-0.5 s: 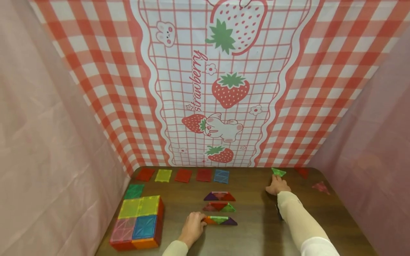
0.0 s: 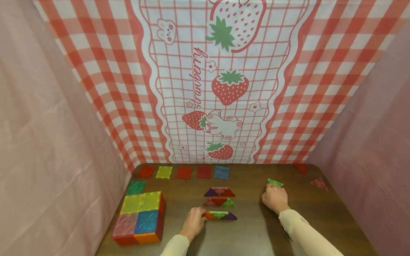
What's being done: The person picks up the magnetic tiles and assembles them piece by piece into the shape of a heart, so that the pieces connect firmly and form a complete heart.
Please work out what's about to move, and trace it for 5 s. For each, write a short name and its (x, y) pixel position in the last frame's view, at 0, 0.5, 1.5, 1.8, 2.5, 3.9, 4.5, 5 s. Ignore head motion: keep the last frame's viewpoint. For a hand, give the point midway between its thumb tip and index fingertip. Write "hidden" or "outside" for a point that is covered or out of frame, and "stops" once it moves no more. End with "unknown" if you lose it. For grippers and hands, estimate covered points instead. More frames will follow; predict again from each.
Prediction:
green triangle tile: (275, 183) (275, 193) (251, 228) (241, 233) (239, 231) (232, 231) (231, 234) (230, 235)
pink triangle tile: (319, 183) (319, 183) (319, 183) (319, 183) (319, 183) hidden (290, 196) (265, 211)
left hand: (210, 216) (210, 215) (231, 248) (241, 243) (238, 241) (227, 240) stops
right hand: (271, 191) (273, 197) (255, 232) (247, 238) (248, 236) unknown

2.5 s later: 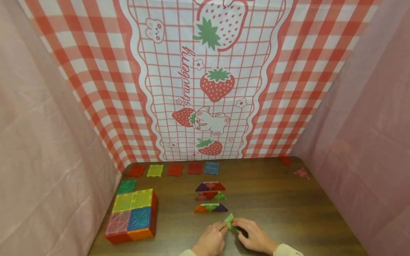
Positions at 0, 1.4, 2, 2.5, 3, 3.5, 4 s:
green triangle tile: (229, 220) (223, 222) stops
pink triangle tile: (301, 173) hidden (276, 187) (254, 202) (232, 219) stops
left hand: (229, 231) (219, 231) (219, 231) (219, 232) (219, 231) (219, 231) (223, 230)

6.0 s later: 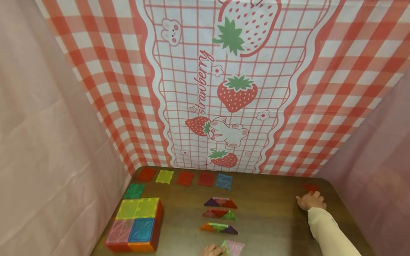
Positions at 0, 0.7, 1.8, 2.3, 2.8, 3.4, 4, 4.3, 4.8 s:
green triangle tile: hidden (223, 254) (219, 253) (217, 254) outside (208, 246) stops
pink triangle tile: (236, 248) (236, 248) (236, 248) (227, 248) (225, 250) (220, 244) stops
red triangle tile: (311, 188) (289, 219) outside outside outside (229, 253) stops
right hand: (307, 195) (295, 225) outside (240, 253) (237, 251) (232, 247) (233, 248) stops

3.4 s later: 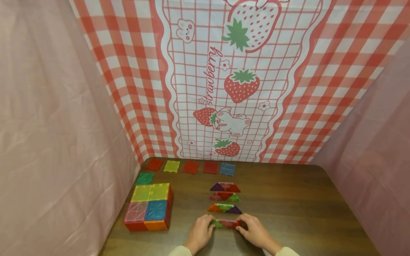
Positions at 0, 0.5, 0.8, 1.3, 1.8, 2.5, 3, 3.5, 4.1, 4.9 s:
red square tile: (191, 167) (191, 167) (191, 167) (191, 167) (191, 168) (189, 174) (189, 184) (190, 196) (204, 207) (206, 213)
left hand: (218, 222) (218, 224) (215, 224) (198, 179) (197, 184) (197, 185) unknown

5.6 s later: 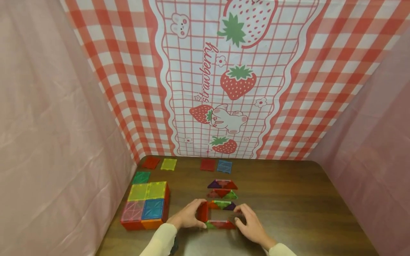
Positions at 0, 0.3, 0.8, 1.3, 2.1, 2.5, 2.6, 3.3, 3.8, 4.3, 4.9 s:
orange triangle tile: (212, 206) (212, 206) (212, 206) (212, 205) (221, 210) (225, 211) stops
green triangle tile: (222, 204) (222, 205) (222, 205) (219, 205) (228, 209) (232, 209) stops
purple triangle tile: (231, 207) (231, 207) (231, 207) (227, 207) (238, 211) (240, 212) (240, 212) (243, 213) stops
green triangle tile: (210, 225) (210, 225) (210, 225) (210, 225) (220, 230) stops
pink triangle tile: (219, 224) (219, 224) (219, 224) (219, 224) (229, 229) (234, 230) stops
red triangle tile: (229, 225) (229, 225) (229, 225) (229, 225) (241, 230) (243, 231) (243, 231) (246, 233) stops
red square tile: (202, 212) (202, 212) (203, 212) (204, 212) (213, 216) (215, 217) (215, 217) (218, 219) stops
pinkish-red square tile: (208, 165) (208, 165) (208, 165) (208, 165) (208, 165) (208, 165) (208, 165) (208, 165) (208, 165) (208, 165) (193, 180)
left hand: (211, 212) (210, 211) (210, 212) (211, 212) (221, 217) (225, 218) (225, 218) (213, 199) (209, 169) (209, 178) (201, 189)
right hand: (237, 214) (237, 205) (237, 205) (233, 206) (243, 209) (246, 211) stops

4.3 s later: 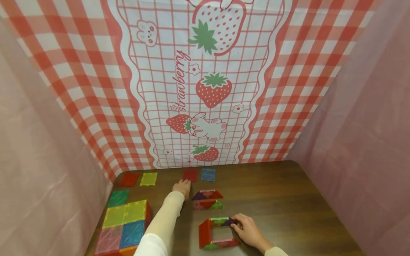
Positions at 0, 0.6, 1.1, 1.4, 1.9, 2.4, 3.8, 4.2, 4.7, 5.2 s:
pinkish-red square tile: (190, 175) (175, 193) (179, 199) (177, 201) (199, 198) (222, 231) (209, 237) stops
blue square tile: (208, 174) (208, 174) (208, 174) (208, 174) (208, 174) (208, 174) (208, 174) (208, 174) (208, 176) (228, 180)
left hand: (192, 188) (184, 201) (180, 201) (178, 201) (198, 199) (220, 229) (216, 234) (210, 236) unknown
right hand: (234, 222) (234, 221) (235, 221) (235, 221) (235, 221) (235, 222) (234, 182) (223, 168) (221, 181) (238, 187)

